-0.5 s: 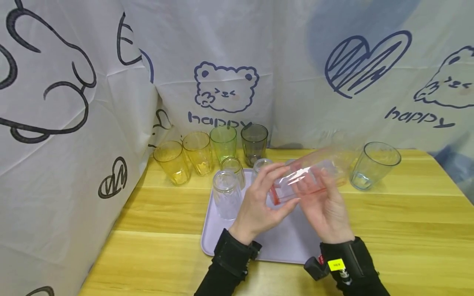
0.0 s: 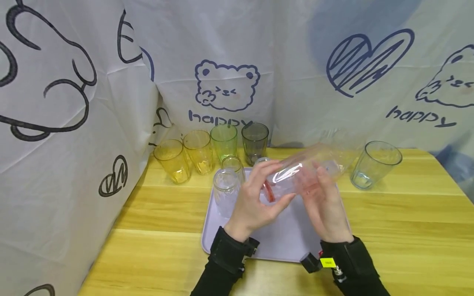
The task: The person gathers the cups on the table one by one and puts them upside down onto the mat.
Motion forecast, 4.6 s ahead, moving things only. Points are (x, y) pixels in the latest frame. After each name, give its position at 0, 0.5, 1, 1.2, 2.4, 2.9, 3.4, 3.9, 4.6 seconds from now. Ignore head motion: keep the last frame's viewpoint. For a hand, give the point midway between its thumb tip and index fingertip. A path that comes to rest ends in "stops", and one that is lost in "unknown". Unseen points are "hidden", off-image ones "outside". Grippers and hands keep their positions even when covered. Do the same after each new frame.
pink glass cup: (299, 175) (288, 174) (279, 184) (278, 187) (274, 181) (266, 187) (261, 196) stops
left hand: (284, 179) (273, 175) (274, 178) (277, 179) (235, 158) (242, 164) (246, 169) (247, 170) unknown
right hand: (310, 164) (317, 165) (276, 185) (276, 183) (266, 181) (259, 186) (257, 191) (261, 192) (262, 193)

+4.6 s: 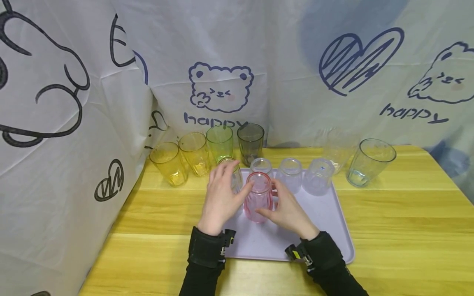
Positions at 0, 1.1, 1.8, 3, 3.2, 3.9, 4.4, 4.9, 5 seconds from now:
blue glass cup: (370, 162) (370, 162) (370, 162) (370, 162) (370, 162) (373, 163) (381, 163) (380, 160) (377, 159)
right hand: (259, 193) (273, 179) (324, 168) (376, 156) (369, 154) (363, 152) (369, 154) (365, 155) (362, 154)

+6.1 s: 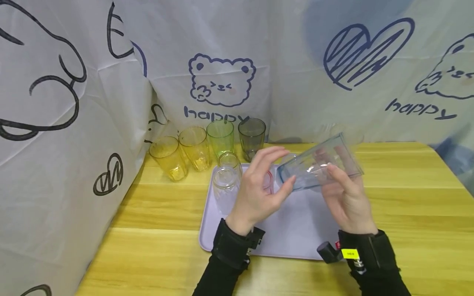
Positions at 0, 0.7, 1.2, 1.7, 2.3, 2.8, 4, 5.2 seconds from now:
blue glass cup: (320, 165) (317, 168) (315, 168) (304, 168) (300, 173) (294, 180) (310, 170) (294, 190)
left hand: (287, 165) (300, 175) (302, 177) (294, 172) (288, 170) (292, 174) (264, 166) (259, 171)
right hand: (324, 151) (319, 154) (320, 153) (330, 153) (302, 170) (289, 176) (295, 169) (288, 183)

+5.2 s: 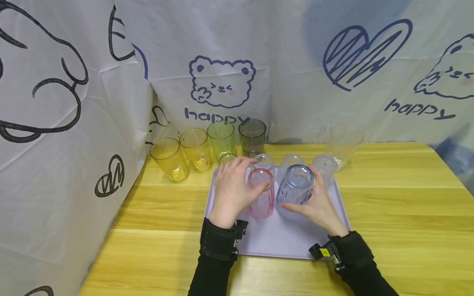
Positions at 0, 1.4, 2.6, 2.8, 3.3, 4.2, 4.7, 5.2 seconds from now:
left hand: (260, 171) (253, 170) (254, 163) (249, 159) (228, 150) (169, 150) (165, 151) (170, 153)
right hand: (289, 184) (292, 182) (300, 171) (304, 169) (296, 173) (243, 180) (213, 189) (211, 191)

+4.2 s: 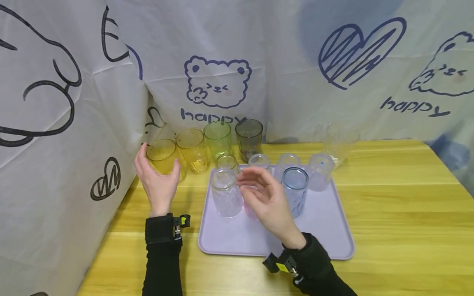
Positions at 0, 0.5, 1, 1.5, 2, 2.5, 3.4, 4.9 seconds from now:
amber glass cup: (165, 160) (165, 160) (167, 162) (173, 169) (173, 169) (168, 164) (192, 150) (271, 169)
left hand: (165, 151) (161, 152) (166, 154) (173, 161) (178, 161) (176, 157) (202, 142) (271, 163)
right hand: (240, 181) (211, 190) (209, 192) (210, 193) (206, 197) (211, 194) (262, 180) (272, 178)

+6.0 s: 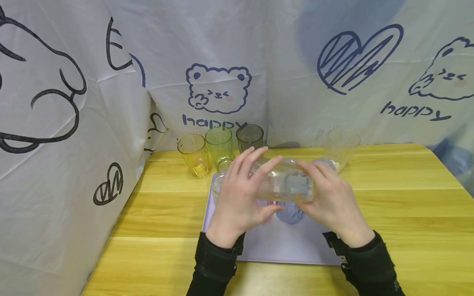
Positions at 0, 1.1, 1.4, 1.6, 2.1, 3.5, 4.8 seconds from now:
amber glass cup: (280, 179) (289, 177) (299, 173) (306, 176) (317, 180) (350, 193) (329, 197)
left hand: (277, 182) (272, 177) (280, 177) (288, 182) (301, 187) (291, 192) (290, 193)
right hand: (293, 181) (306, 170) (314, 162) (313, 161) (313, 162) (337, 179) (322, 182)

